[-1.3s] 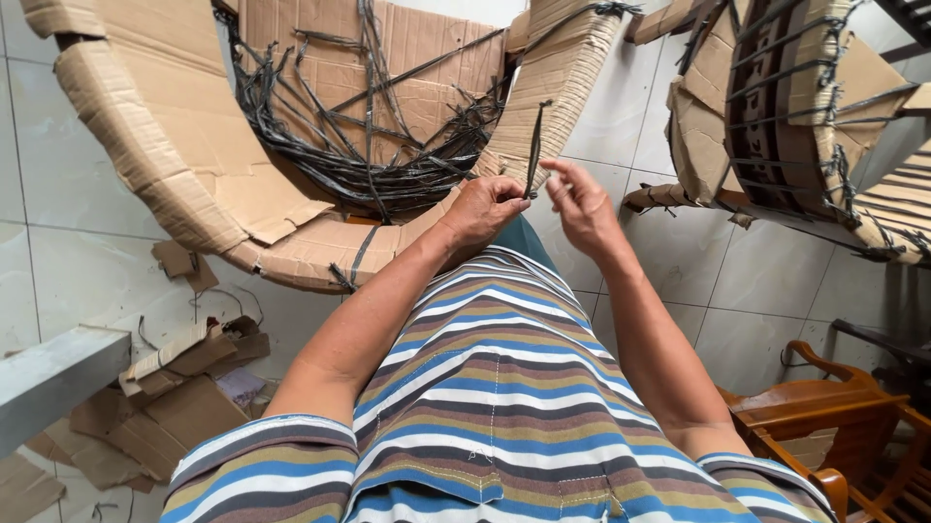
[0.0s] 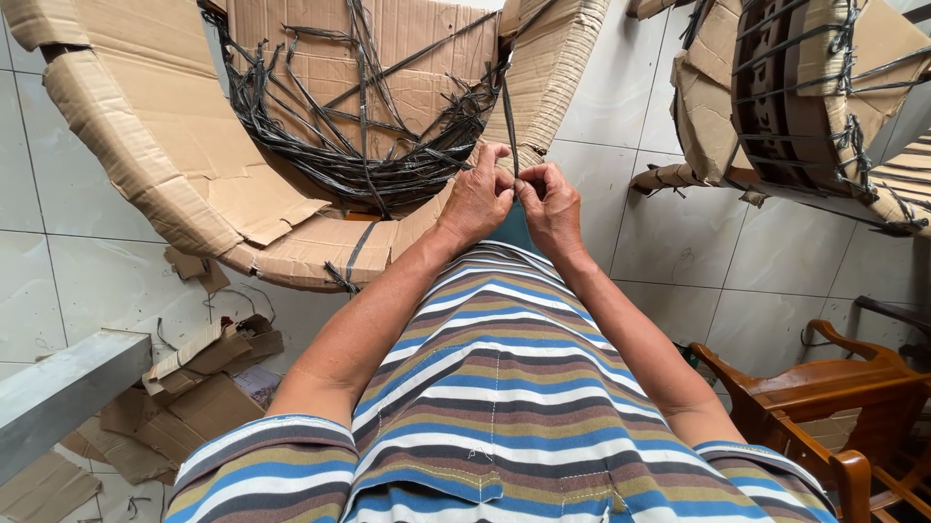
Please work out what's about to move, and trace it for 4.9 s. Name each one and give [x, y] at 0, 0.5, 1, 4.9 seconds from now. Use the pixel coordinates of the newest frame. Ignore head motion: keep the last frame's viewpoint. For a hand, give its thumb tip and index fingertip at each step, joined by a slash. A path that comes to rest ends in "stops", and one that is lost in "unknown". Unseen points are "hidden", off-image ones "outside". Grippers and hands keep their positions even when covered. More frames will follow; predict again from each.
black plastic tying strap: [514, 153] [484, 146] [510, 158] [525, 165]
left hand: [509, 190]/[508, 152] [503, 190]/[505, 161] [507, 185]/[508, 187] unknown
right hand: [518, 183]/[520, 177] [513, 191]/[511, 183] [515, 189]/[513, 191] [480, 256]/[480, 193]

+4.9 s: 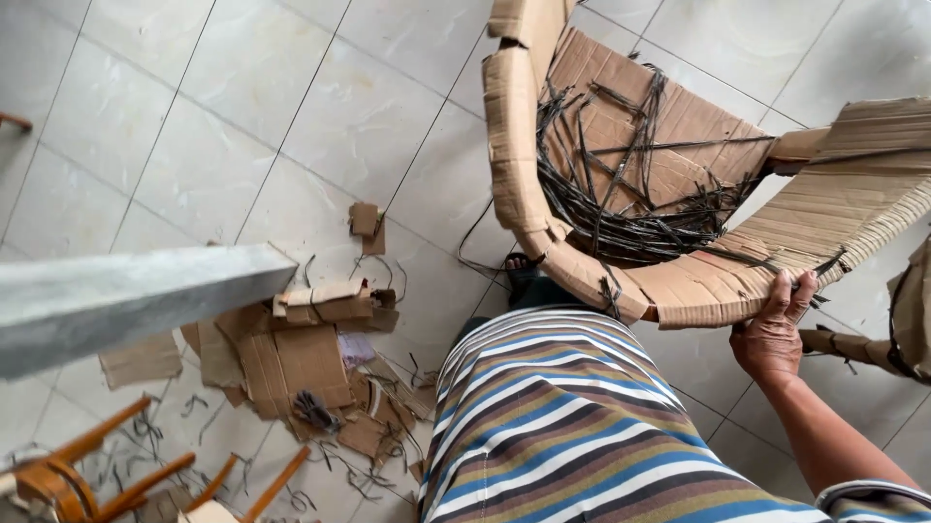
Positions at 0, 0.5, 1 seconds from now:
right hand: [740, 329]/[784, 275] [765, 330]/[779, 272] [538, 206]/[555, 191]

